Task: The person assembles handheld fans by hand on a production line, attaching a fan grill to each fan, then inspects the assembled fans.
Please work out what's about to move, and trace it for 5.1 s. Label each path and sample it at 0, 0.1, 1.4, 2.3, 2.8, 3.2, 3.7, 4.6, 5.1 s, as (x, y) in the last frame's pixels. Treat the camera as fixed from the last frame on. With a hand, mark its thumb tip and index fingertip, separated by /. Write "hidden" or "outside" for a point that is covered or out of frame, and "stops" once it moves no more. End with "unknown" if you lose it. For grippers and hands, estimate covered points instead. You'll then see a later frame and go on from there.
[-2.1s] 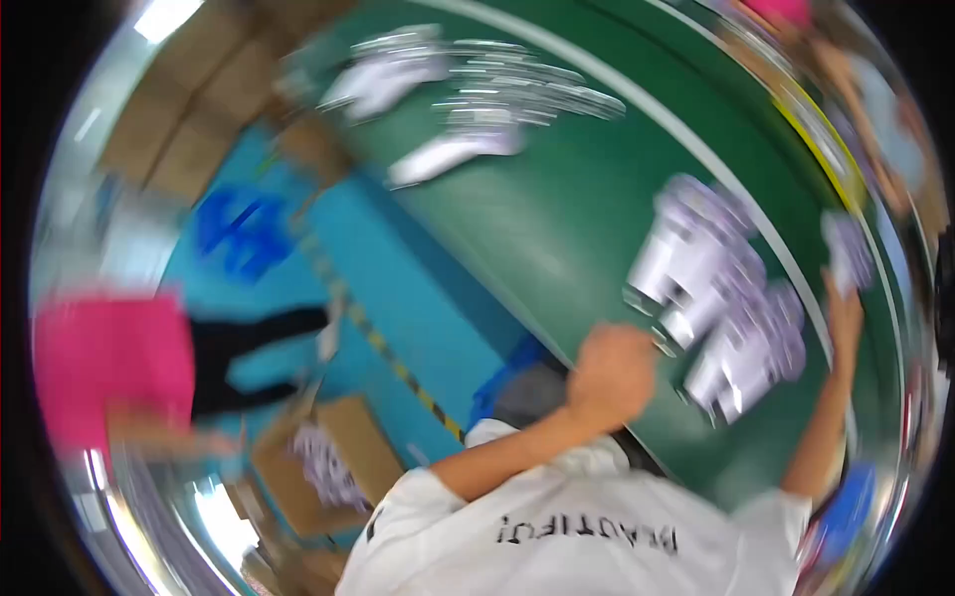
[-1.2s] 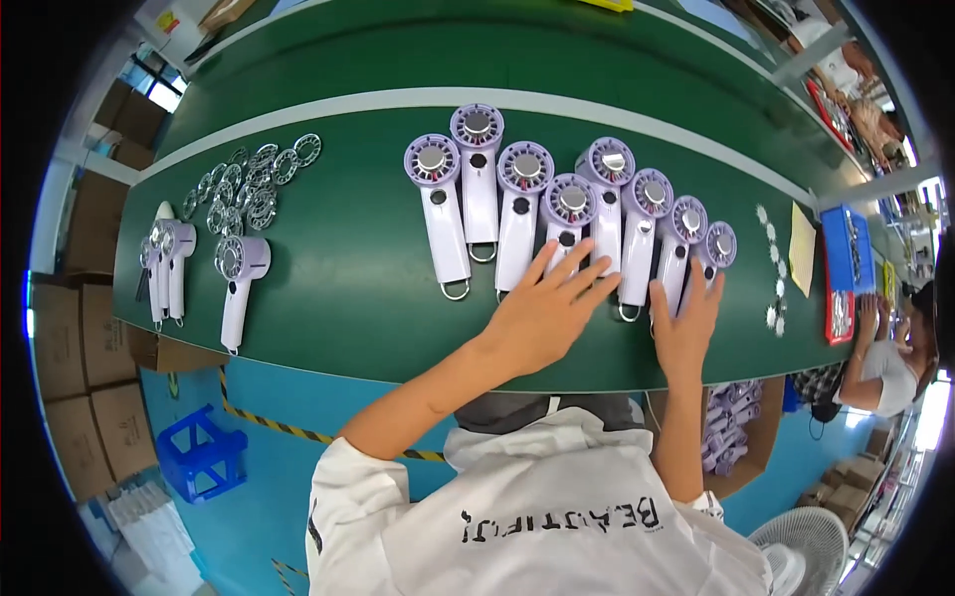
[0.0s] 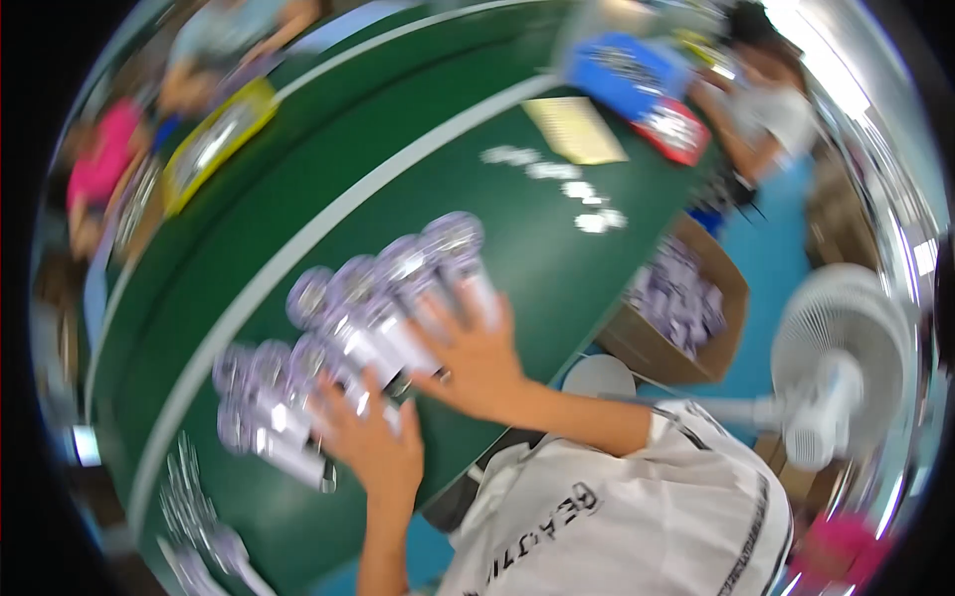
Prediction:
lavender handheld fan: (272, 444) (270, 467) (348, 348) (348, 348) (266, 476) (279, 468) (292, 467) (301, 465) (282, 468)
lavender handheld fan: (269, 405) (263, 424) (267, 411) (267, 411) (267, 411) (267, 416) (296, 425) (337, 414) (326, 416)
lavender handheld fan: (298, 395) (296, 403) (333, 343) stops
lavender handheld fan: (340, 387) (329, 390) (371, 331) stops
lavender handheld fan: (337, 325) (327, 333) hidden (375, 264) stops
lavender handheld fan: (380, 317) (365, 322) (424, 257) stops
lavender handheld fan: (425, 294) (401, 304) hidden (459, 246) stops
lavender handheld fan: (466, 268) (442, 269) (490, 225) stops
left hand: (404, 408)/(366, 372) (389, 406)/(350, 375) (415, 438)/(444, 387) (474, 437)/(480, 403) (340, 503)/(322, 494) (328, 480)/(289, 479) (339, 482)/(304, 476) (338, 485)/(310, 479) (334, 488)/(304, 479)
right hand: (417, 379)/(412, 321) (400, 380)/(394, 323) (631, 467)/(640, 464) (542, 427)/(536, 404) (411, 466)/(391, 457) (307, 450)/(276, 420) (343, 463)/(306, 435) (385, 454)/(349, 428) (369, 453)/(341, 427)

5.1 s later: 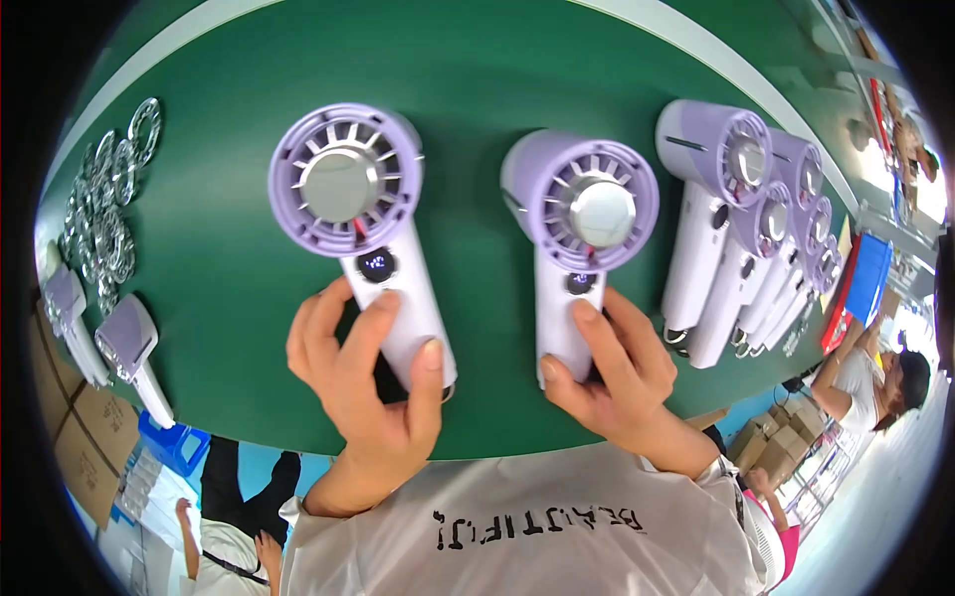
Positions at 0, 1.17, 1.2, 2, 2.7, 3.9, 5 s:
lavender handheld fan: (375, 261) (398, 258) (399, 258) (410, 272) (424, 264) (430, 205) (434, 225)
lavender handheld fan: (577, 268) (563, 240) (564, 240) (552, 252) (560, 242) (536, 195) (561, 212)
left hand: (430, 348)/(391, 298) (441, 335)/(402, 286) (441, 335)/(403, 286) (443, 351)/(414, 307) (457, 339)/(428, 294) (486, 309)/(412, 285) (495, 351)/(476, 297)
right hand: (542, 348)/(572, 302) (533, 319)/(561, 267) (533, 320)/(562, 268) (528, 330)/(548, 278) (534, 321)/(557, 269) (517, 306)/(580, 220) (543, 349)/(547, 252)

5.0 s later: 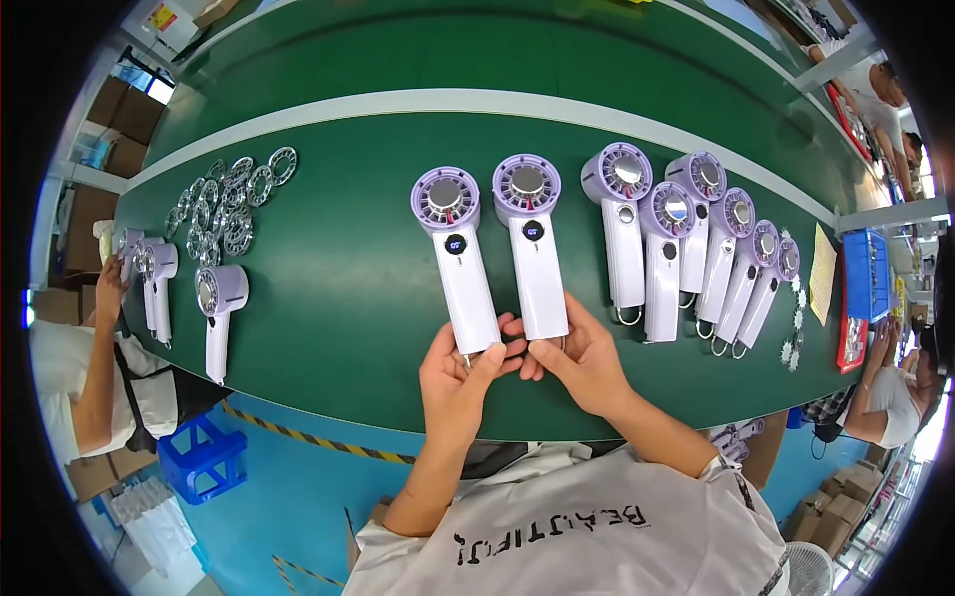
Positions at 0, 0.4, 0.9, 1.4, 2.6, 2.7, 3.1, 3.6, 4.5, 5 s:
lavender handheld fan: (458, 253) (462, 253) (457, 260) (467, 249) (455, 234) (426, 242) (442, 234) (443, 237) (453, 240) (458, 252)
lavender handheld fan: (533, 241) (531, 242) (514, 241) (524, 228) (520, 234) (496, 232) (510, 221) (516, 226) (526, 223) (526, 232)
left hand: (496, 342)/(485, 311) (501, 346)/(487, 307) (496, 348)/(457, 300) (498, 343)/(457, 295) (443, 357)/(444, 295) (427, 357)/(443, 306) (418, 333)/(450, 317) (416, 334)/(447, 314) (469, 355)/(455, 294) (476, 363)/(465, 298)
right hand: (531, 342)/(534, 280) (530, 342)/(529, 283) (508, 344)/(531, 282) (540, 329)/(552, 272) (542, 320)/(514, 295) (527, 316)/(511, 307) (499, 304)/(505, 319) (497, 310)/(499, 318) (544, 320)/(535, 314) (553, 324)/(529, 309)

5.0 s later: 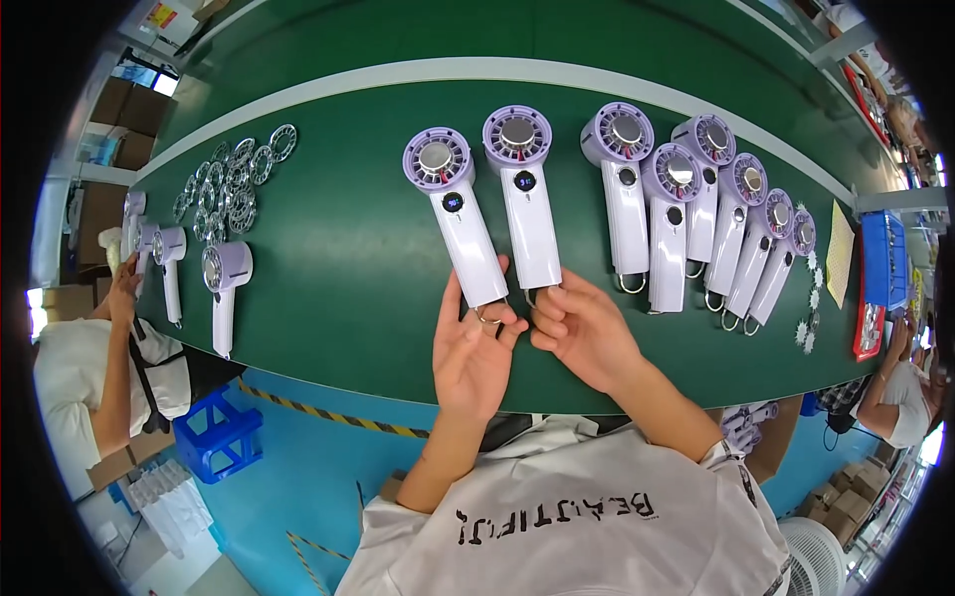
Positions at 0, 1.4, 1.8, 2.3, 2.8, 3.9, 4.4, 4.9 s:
lavender handheld fan: (455, 213) (444, 222) (440, 239) (460, 324) (473, 305) (485, 286) (488, 288) (436, 242)
lavender handheld fan: (525, 192) (532, 210) (553, 222) (586, 304) (587, 296) (584, 285) (581, 281) (535, 228)
left hand: (471, 326)/(464, 261) (460, 289)/(437, 253) (455, 307)/(453, 282) (501, 395)/(482, 354) (506, 396)/(486, 343) (511, 378)/(490, 328) (508, 375)/(487, 325) (450, 307)/(445, 280)
right hand: (552, 287)/(529, 271) (548, 280)/(533, 276) (564, 298)/(544, 307) (580, 395)/(562, 376) (583, 389)/(563, 378) (581, 379)/(560, 356) (581, 378)/(559, 346) (551, 303)/(531, 314)

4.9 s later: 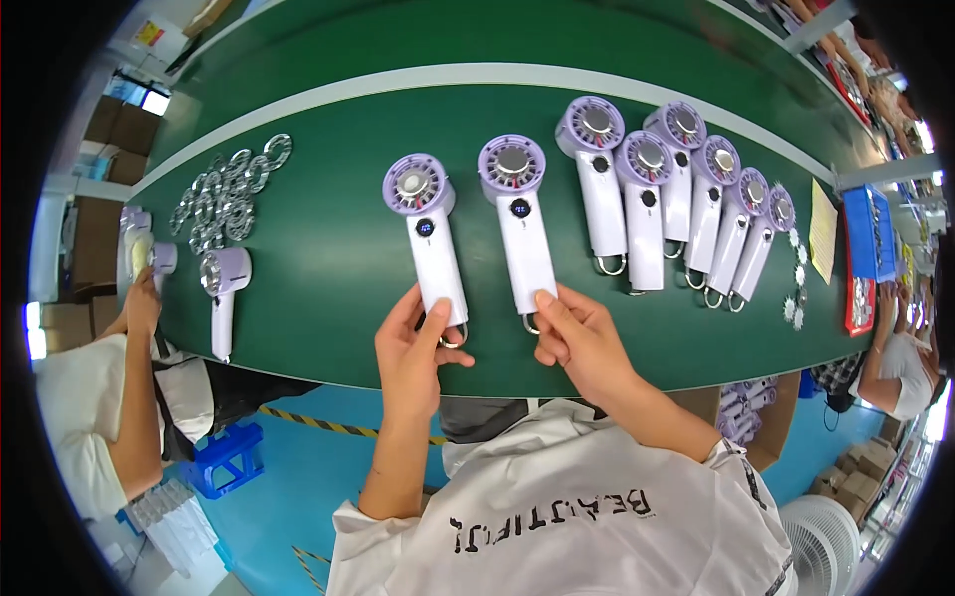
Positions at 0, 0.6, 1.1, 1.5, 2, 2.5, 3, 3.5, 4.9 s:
lavender handheld fan: (428, 238) (427, 217) (396, 206) (380, 182) stops
lavender handheld fan: (521, 219) (507, 211) (470, 187) (442, 156) stops
lavender handheld fan: (598, 171) (598, 171) (598, 171) (588, 165) (560, 221) (554, 230) stops
lavender handheld fan: (646, 204) (646, 204) (650, 203) (629, 192) (627, 219) (615, 230) (615, 231) stops
left hand: (443, 300)/(437, 277) (492, 301)/(469, 243) (484, 276)/(490, 224) (515, 246)/(506, 186) (550, 292)/(555, 234) (554, 306)/(549, 248) (565, 308)/(553, 254) (577, 320)/(555, 262) (568, 321)/(549, 259)
right hand: (540, 291)/(521, 304) (570, 290)/(580, 250) (614, 261)/(637, 216) (593, 254)/(618, 211) (605, 278)/(627, 233) (596, 289)/(615, 244) (597, 293)/(616, 248) (596, 303)/(618, 252) (589, 305)/(610, 251)

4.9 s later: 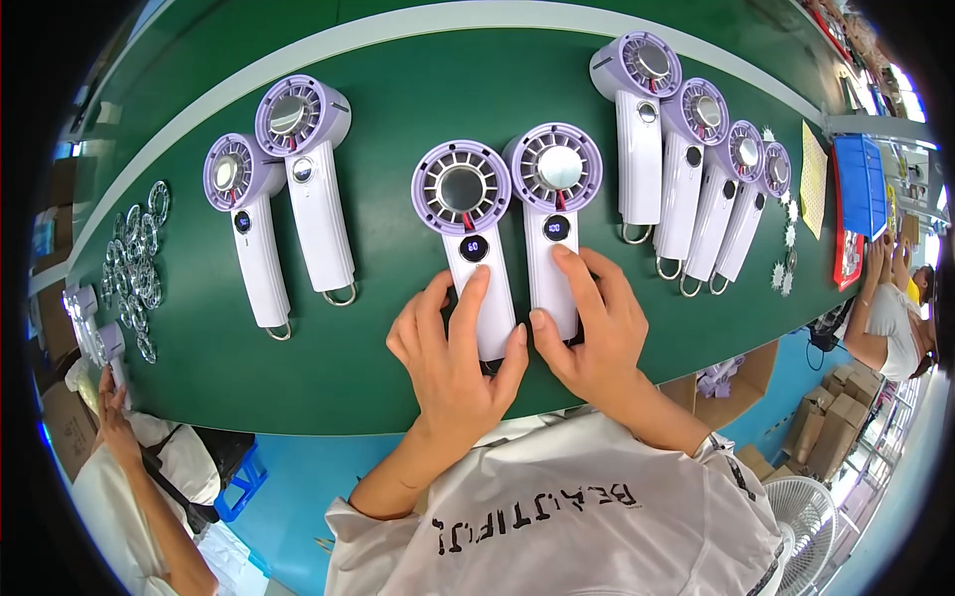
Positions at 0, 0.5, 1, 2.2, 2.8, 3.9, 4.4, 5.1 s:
lavender handheld fan: (473, 247) (473, 247) (473, 246) (472, 243) (437, 188) (378, 143) stops
lavender handheld fan: (555, 228) (557, 225) (556, 227) (552, 223) (522, 176) (467, 134) (478, 142) (478, 142)
lavender handheld fan: (642, 121) (642, 121) (642, 121) (642, 121) (642, 121) (614, 136) (574, 199) (561, 217)
lavender handheld fan: (688, 161) (688, 161) (688, 161) (688, 161) (688, 161) (687, 152) (641, 203) (628, 214)
right hand: (536, 310)/(556, 247) (538, 307)/(557, 249) (537, 306)/(556, 246) (534, 303)/(553, 242) (511, 261)/(528, 198) (589, 226)/(626, 170) (598, 284)/(641, 226) (588, 295)/(625, 238)

